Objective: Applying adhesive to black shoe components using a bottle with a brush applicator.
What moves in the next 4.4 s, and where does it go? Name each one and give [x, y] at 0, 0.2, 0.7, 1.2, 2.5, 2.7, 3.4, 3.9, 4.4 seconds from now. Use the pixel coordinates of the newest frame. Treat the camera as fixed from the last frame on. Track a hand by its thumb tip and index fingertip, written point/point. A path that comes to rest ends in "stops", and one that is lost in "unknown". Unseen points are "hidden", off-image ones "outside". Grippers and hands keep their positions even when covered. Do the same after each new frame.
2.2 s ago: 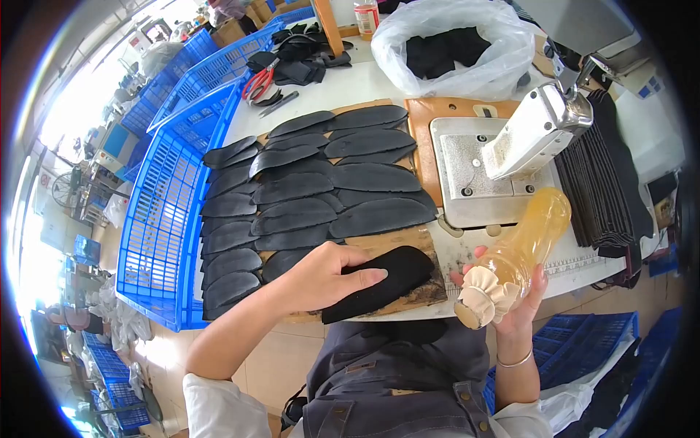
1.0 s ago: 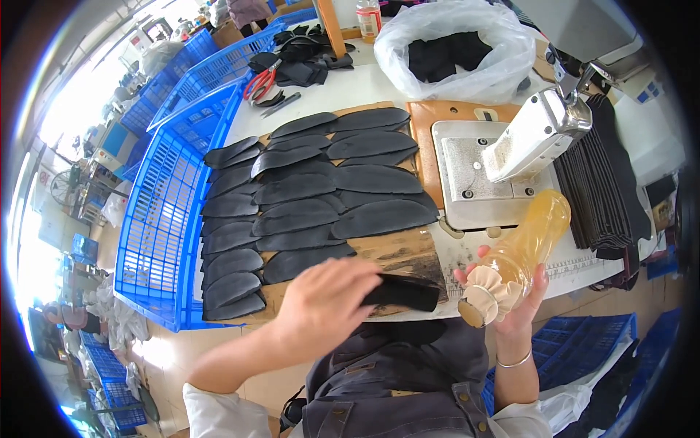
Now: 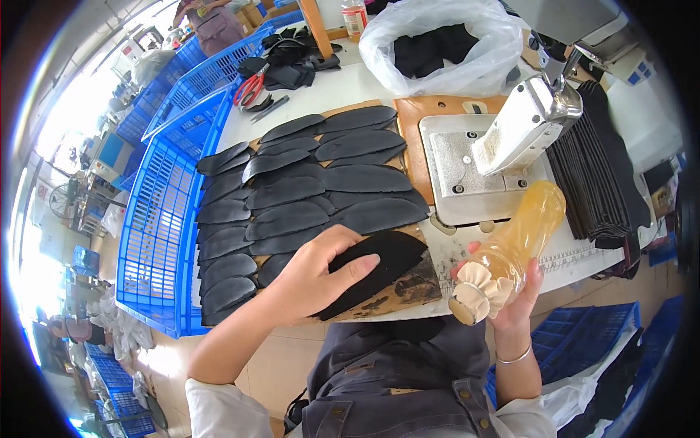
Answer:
amber glue bottle with cloth applicator: [512, 251] [515, 251] [524, 248] [522, 248] [589, 226] stops
stack of black shoe pieces: [372, 274] [363, 266] [391, 288] [391, 288] [391, 288] [392, 286] [385, 287] [391, 291] [407, 297]
black curved shoe piece: [374, 215] [374, 215] [378, 215] [391, 239] [377, 224] [375, 216] [258, 146] [225, 179] [287, 216]
left hand: [377, 265]/[360, 257] [354, 240]/[358, 248] [379, 262]/[364, 222] [372, 275]/[359, 252] [372, 276]/[354, 257] [372, 277]/[356, 250] [284, 203]/[261, 169] [190, 211]/[200, 162] [246, 222]/[244, 180]
right hand: [543, 256]/[494, 230] [545, 257]/[497, 231] [554, 259]/[505, 230] [551, 257]/[504, 229] [512, 324]/[474, 253] [392, 273]/[396, 240] [393, 270]/[406, 237] [383, 273]/[388, 250] [422, 288]/[421, 263]

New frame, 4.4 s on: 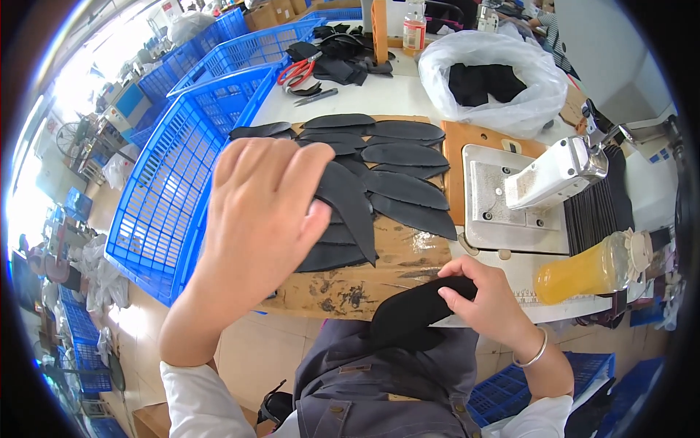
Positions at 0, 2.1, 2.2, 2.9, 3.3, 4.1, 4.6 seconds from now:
stack of black shoe pieces: [421, 307] [402, 302] [401, 302] [408, 295] [405, 294] [405, 304] [405, 293]
black curved shoe piece: [348, 206] [422, 228] stops
left hand: [305, 202]/[322, 159] [376, 326]/[392, 268] [375, 330]/[392, 269] [387, 329]/[394, 265] [401, 329]/[404, 265] [391, 302]/[397, 271] [382, 316]/[391, 256]
right hand: [443, 299]/[445, 276] [422, 335]/[422, 275] [425, 333]/[421, 276] [417, 370]/[409, 350] [410, 354]/[401, 327] [424, 303]/[420, 283] [427, 286]/[426, 272]

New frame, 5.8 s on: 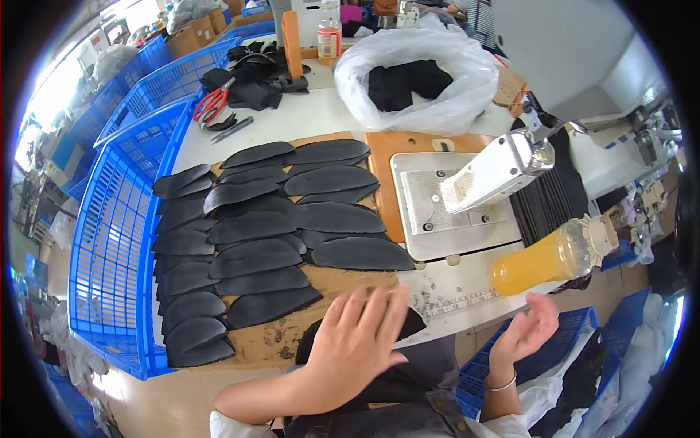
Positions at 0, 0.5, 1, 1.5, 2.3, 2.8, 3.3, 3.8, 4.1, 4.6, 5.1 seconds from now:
amber glue bottle with cloth applicator: [552, 257] [541, 269] [513, 317] [571, 307] [356, 341] [334, 345] [352, 343] [459, 296] [536, 304] [454, 318] [530, 284]
left hand: [397, 360]/[396, 298] [441, 380]/[432, 307] [532, 351]/[517, 291] [433, 392]/[446, 363] [322, 360]/[310, 355] [314, 360]/[314, 352] [316, 357]/[316, 352] [314, 358]/[316, 351] [310, 355]/[311, 349] [306, 353]/[306, 349] [331, 373]/[306, 321]
right hand: [508, 315]/[539, 297] [486, 290]/[509, 265] [551, 334]/[530, 281] [602, 329]/[591, 268] [325, 398]/[341, 280] [304, 386]/[311, 298] [317, 373]/[308, 307] [396, 337]/[421, 268] [469, 345]/[516, 255] [399, 359]/[404, 294] [562, 284]/[531, 251]

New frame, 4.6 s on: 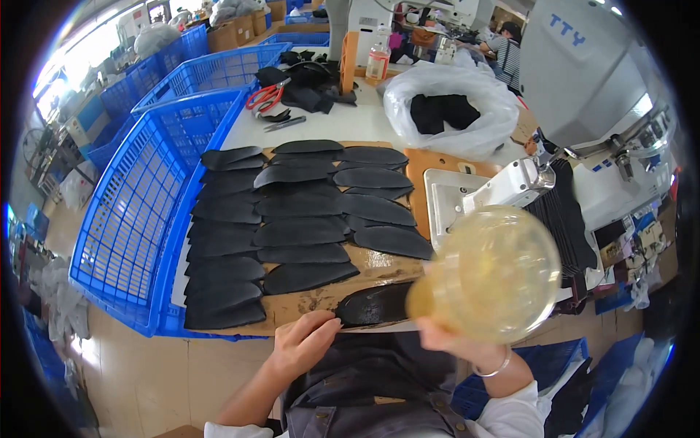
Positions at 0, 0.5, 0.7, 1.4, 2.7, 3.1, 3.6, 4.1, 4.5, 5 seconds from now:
amber glue bottle with cloth applicator: [487, 279] [537, 287] [519, 286] [502, 289] [493, 287] stops
black curved shoe piece: [383, 303] [383, 303] [383, 303] [418, 301] [341, 259] [224, 190] [364, 234] [370, 209] [399, 229] [426, 249]
left hand: [333, 328]/[339, 320] [368, 337]/[364, 276] [409, 344]/[428, 269] [422, 319]/[427, 294] [355, 215]/[340, 215] [236, 156]/[216, 178] [375, 204]/[360, 205] [382, 203]/[376, 202] [426, 250]/[420, 240] [420, 258]/[418, 231]
right hand: [433, 325]/[443, 266] [564, 290]/[540, 259] [546, 291]/[517, 261] [531, 295]/[498, 266] [528, 292]/[485, 268] [525, 285]/[482, 262] [524, 282]/[482, 262] stops

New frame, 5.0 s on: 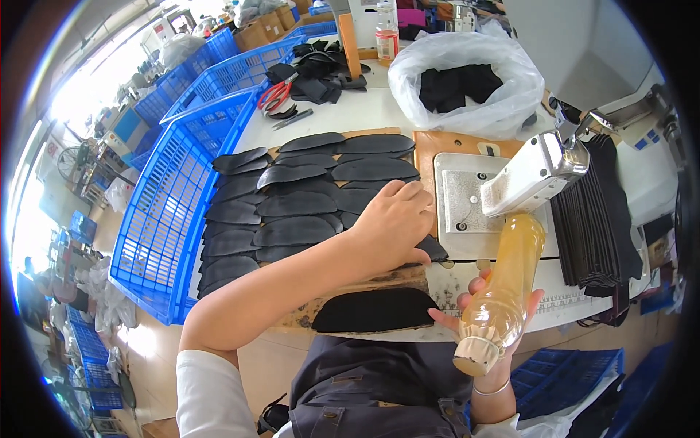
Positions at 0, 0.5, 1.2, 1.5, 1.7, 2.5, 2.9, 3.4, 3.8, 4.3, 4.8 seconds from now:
amber glue bottle with cloth applicator: [503, 292] [526, 293] [362, 303] [402, 307] [511, 270] [584, 296] [546, 308] [535, 312] [511, 307] [503, 302] [503, 300]
black curved shoe piece: [431, 247] [401, 250] stops
black curved shoe piece: [375, 310] [375, 310] [375, 310] [375, 310] [375, 310] [375, 310] [375, 310] [419, 306] [412, 302] [342, 293] [298, 181]
left hand: [421, 258]/[418, 228] [334, 333]/[337, 301] [328, 332]/[326, 324] [329, 329]/[327, 324] [328, 329]/[326, 325] [330, 333]/[315, 324] [410, 348]/[424, 295] [419, 326]/[421, 290] [410, 315]/[393, 302] [339, 279]/[320, 273] [302, 183]/[290, 181]
right hand: [541, 289]/[490, 266] [548, 319]/[523, 254] [314, 355]/[321, 275] [343, 330]/[355, 270] [440, 312]/[493, 258] [508, 312]/[549, 272] [565, 329]/[547, 282] [561, 329]/[533, 282] [550, 317]/[507, 274] [540, 309]/[498, 273] [542, 301]/[496, 271]

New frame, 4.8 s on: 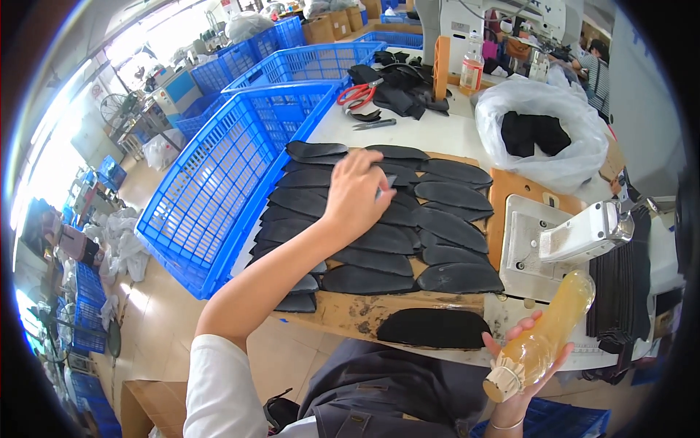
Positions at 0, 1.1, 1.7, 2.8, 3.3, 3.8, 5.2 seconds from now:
amber glue bottle with cloth applicator: [541, 337] [496, 322] [523, 332] [549, 353] [581, 349] [569, 348] [546, 332]
black curved shoe piece: [383, 188] [372, 199] stops
black curved shoe piece: [434, 327] [434, 327] [434, 327] [434, 327] [434, 327] [453, 329] [368, 236]
left hand: [387, 192]/[377, 187] [374, 341]/[383, 331] [382, 342]/[390, 333] [377, 338]/[385, 330] [447, 366]/[467, 320] [461, 339]/[463, 321] [374, 343]/[385, 332]
right hand: [572, 344]/[542, 311] [410, 367]/[462, 277] [445, 349]/[493, 291] [471, 367]/[515, 318] [602, 370]/[593, 321] [589, 371]/[575, 320] [504, 376]/[536, 285]

